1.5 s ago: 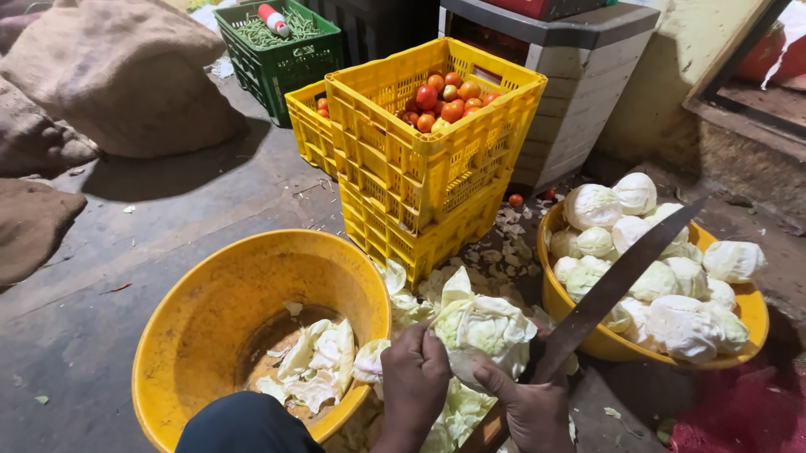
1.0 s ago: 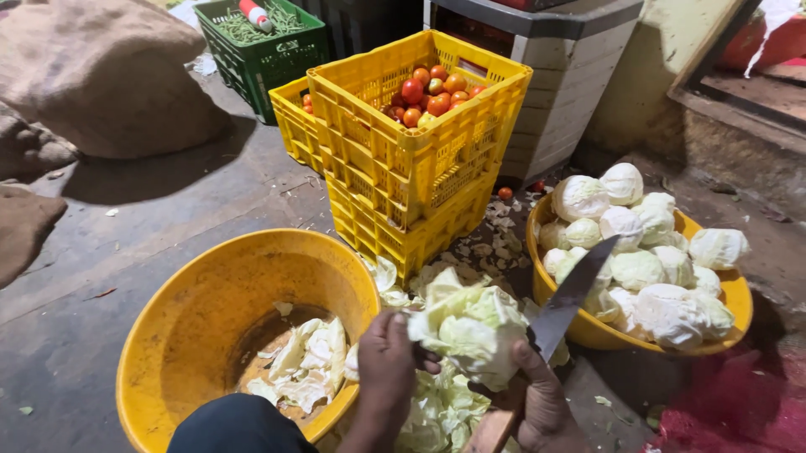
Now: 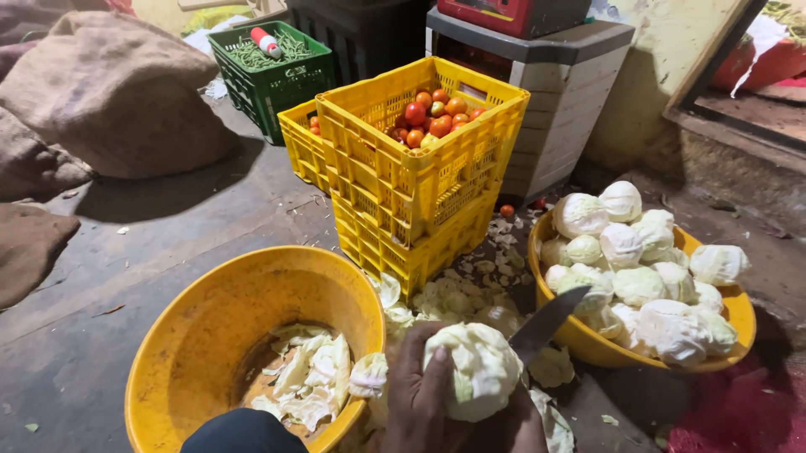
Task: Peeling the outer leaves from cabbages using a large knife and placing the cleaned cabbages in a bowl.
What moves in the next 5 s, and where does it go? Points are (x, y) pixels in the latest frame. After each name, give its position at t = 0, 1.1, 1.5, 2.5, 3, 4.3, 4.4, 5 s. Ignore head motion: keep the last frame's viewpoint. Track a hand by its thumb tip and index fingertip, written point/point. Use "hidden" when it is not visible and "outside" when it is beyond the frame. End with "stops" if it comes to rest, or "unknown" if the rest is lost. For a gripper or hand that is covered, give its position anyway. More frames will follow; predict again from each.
large knife with wooden handle: (529, 342) (533, 315) (536, 306) (527, 303) (506, 307) (494, 328) stops
pale green cabbage: (471, 370) (506, 353) (512, 359) (493, 353) (487, 375) (482, 388) (484, 387) (484, 380)
left hand: (444, 344)/(447, 326) (488, 374)/(482, 347) (492, 396)/(486, 379) (479, 367)/(464, 324) (446, 347)/(441, 344) (446, 367)/(447, 364) (452, 367)/(452, 342) (463, 382)/(463, 361)
right hand: (526, 362)/(488, 348) (540, 367)/(507, 336) (566, 357)/(513, 329) (526, 362)/(504, 328) (517, 377)/(493, 337) (479, 391)/(490, 336) (478, 393)/(492, 335) (465, 409)/(506, 325)

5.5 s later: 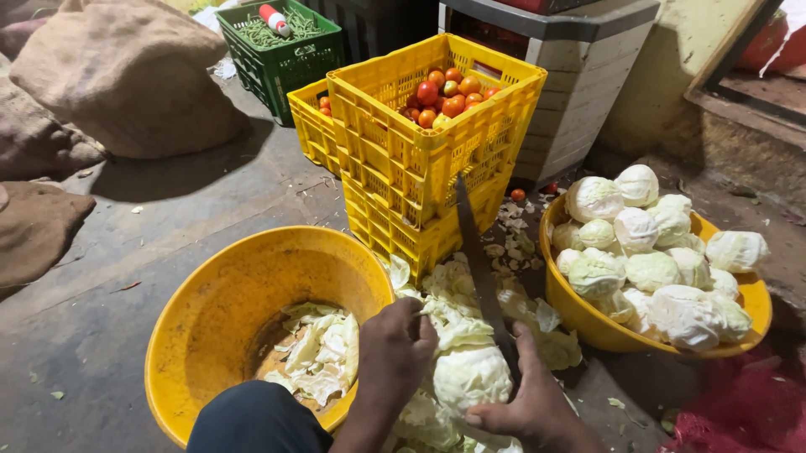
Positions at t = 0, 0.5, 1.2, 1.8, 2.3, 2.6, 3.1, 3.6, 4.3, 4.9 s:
large knife with wooden handle: (491, 302) (544, 284) (545, 315) (548, 324) (553, 317) (550, 301) (544, 274) (549, 321) (555, 320) (547, 291)
pale green cabbage: (472, 384) (501, 356) (498, 346) (498, 350) (496, 355) (503, 371) (531, 336) (501, 328) (499, 323) (506, 333)
left hand: (430, 318)/(427, 309) (438, 334)/(427, 308) (501, 378)/(483, 323) (469, 336)/(463, 317) (405, 300)/(425, 312) (392, 297)/(411, 304) (466, 346)/(440, 304) (445, 329)/(419, 307) (490, 348)/(459, 294) (413, 308)/(416, 312)
right hand: (473, 412)/(490, 318) (507, 397)/(539, 325) (555, 347)/(497, 328) (537, 339)/(498, 330) (542, 392)/(492, 364) unknown

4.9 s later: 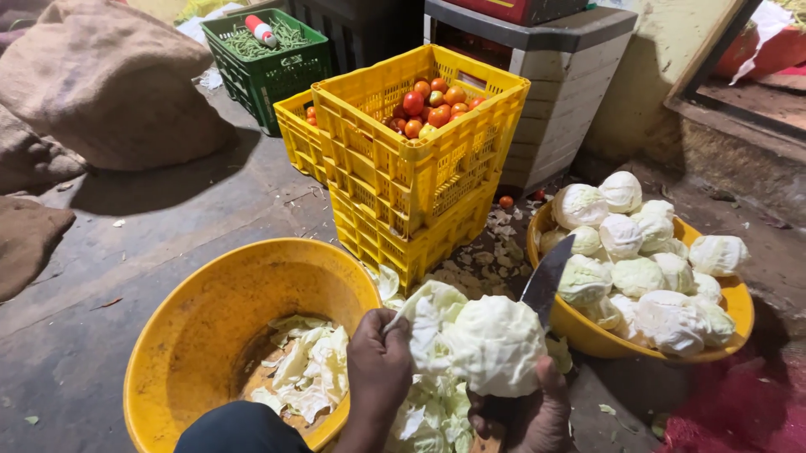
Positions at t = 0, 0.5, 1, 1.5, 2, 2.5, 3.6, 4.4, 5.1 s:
large knife with wooden handle: (536, 302) (564, 266) (511, 326) (527, 334) (530, 320) (557, 291) (603, 336) (605, 325) (502, 326)
pale green cabbage: (496, 346) (552, 337) (464, 360) (476, 372) (488, 369) (533, 355) (534, 346) (514, 335) (465, 384)
left hand: (401, 322)/(404, 325) (399, 322)/(383, 308) (436, 338)/(429, 318) (442, 340)/(445, 336) (415, 323)/(421, 323) (431, 345)/(403, 297) (497, 368)/(478, 368) (505, 385)/(460, 322) (421, 335)/(444, 320)
right hand: (545, 361)/(495, 342) (626, 356)/(519, 321) (510, 393)/(490, 357) (499, 387)/(493, 352) (535, 368)/(494, 339) (588, 342)/(511, 320) (576, 349)/(543, 328) (582, 354)/(532, 312) (503, 376)/(464, 355)

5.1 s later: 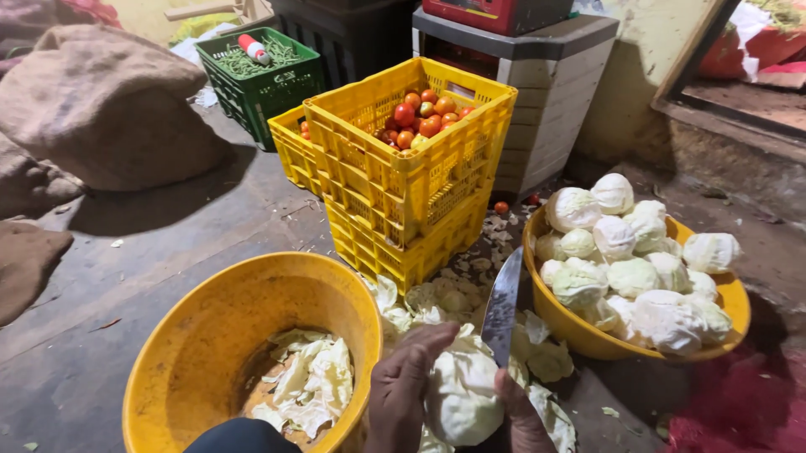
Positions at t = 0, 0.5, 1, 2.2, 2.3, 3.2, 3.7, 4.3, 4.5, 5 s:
large knife with wooden handle: (497, 333) (529, 322) (527, 326) (507, 338) (501, 336) (476, 390) (488, 372) (561, 357) (532, 333) (518, 350)
pale green cabbage: (462, 394) (488, 378) (478, 383) (458, 380) (450, 377) (458, 422) (459, 426) (479, 413) (477, 406) (453, 408)
left hand: (415, 347)/(439, 330) (460, 373)/(453, 336) (418, 337)/(413, 346) (429, 346)/(417, 357) (402, 328)/(387, 341) (442, 365)/(455, 364) (435, 344)/(411, 362) (380, 320)/(360, 336) (403, 338)/(450, 337) (394, 321)/(418, 358)
right hand: (500, 384)/(461, 365) (520, 384)/(498, 355) (511, 398)/(484, 361) (458, 386)/(462, 352) (456, 391)/(467, 353) outside/(450, 380) (478, 447)/(458, 379) (512, 426)/(487, 368) (515, 415)/(464, 367) (486, 398)/(458, 374)

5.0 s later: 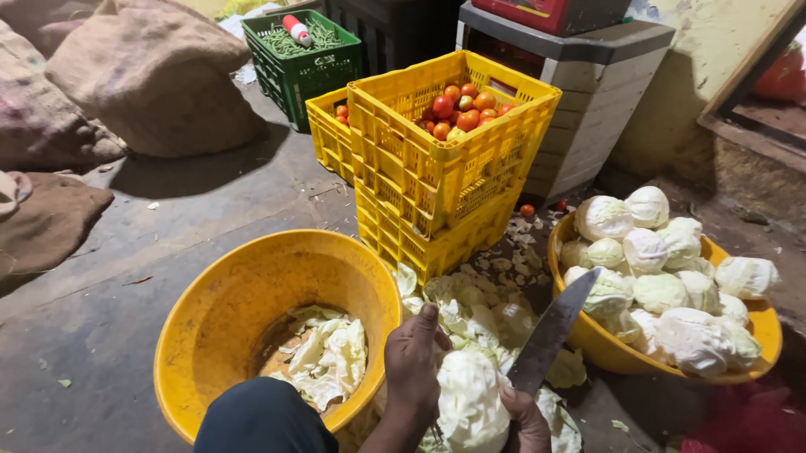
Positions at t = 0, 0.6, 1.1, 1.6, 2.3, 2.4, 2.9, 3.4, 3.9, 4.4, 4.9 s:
large knife with wooden handle: (539, 352) (598, 376) (618, 358) (584, 358) (558, 352) (569, 356) (568, 355) (597, 377) (613, 361) (549, 339) (591, 360)
pale green cabbage: (471, 400) (497, 374) (527, 352) (476, 345) (492, 353) (496, 356) (491, 358) (494, 364) (516, 364) (480, 370) (500, 379)
left hand: (424, 307)/(444, 346) (421, 304)/(422, 334) (487, 416)/(484, 410) (509, 396)/(455, 311) (477, 359)/(472, 330) (484, 366)/(478, 334) (463, 352)/(456, 358) (443, 342)/(446, 322) (449, 330)/(442, 306) (444, 326)/(447, 350) (441, 320)/(438, 338)
right hand: (503, 396)/(475, 369) (530, 377)/(507, 357) (571, 357)/(544, 342) (529, 379)/(537, 354) (492, 373)/(508, 342) (501, 377)/(511, 339) (491, 378)/(508, 339) (500, 383)/(524, 350) (537, 376)/(526, 349) (481, 385)/(505, 337) (515, 394)/(525, 359)

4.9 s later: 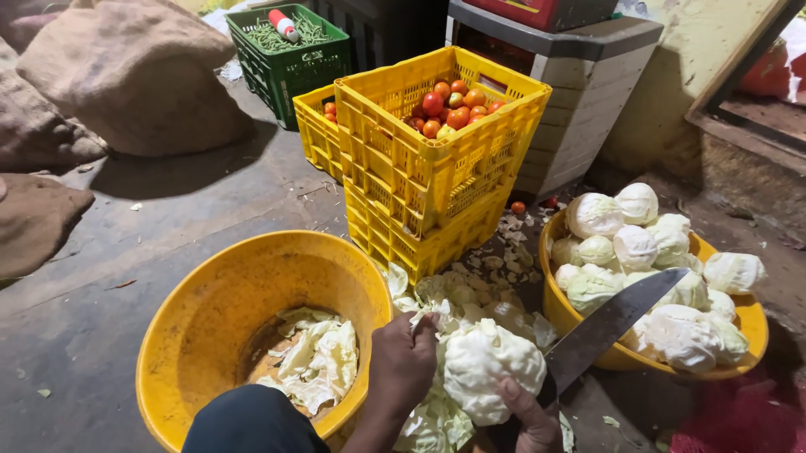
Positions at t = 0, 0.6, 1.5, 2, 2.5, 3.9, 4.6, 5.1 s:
large knife with wooden handle: (579, 350) (592, 348) hidden hidden (655, 327) (542, 331) (658, 335) (666, 335)
pale green cabbage: (491, 371) (524, 344) (523, 321) (603, 287) (638, 284) stops
deep yellow plastic tub: (264, 342) (264, 342) (264, 342) (264, 342) (264, 342) (209, 338) (507, 356) (490, 371)
left hand: (431, 314)/(428, 332) (478, 360)/(432, 279) (561, 282)/(566, 267) (596, 314)/(605, 307) (481, 385)/(488, 366) (309, 329)/(306, 335) (272, 284)/(304, 271) (221, 322)/(268, 274)
right hand: (505, 385)/(515, 351) (576, 347)/(524, 339) unknown

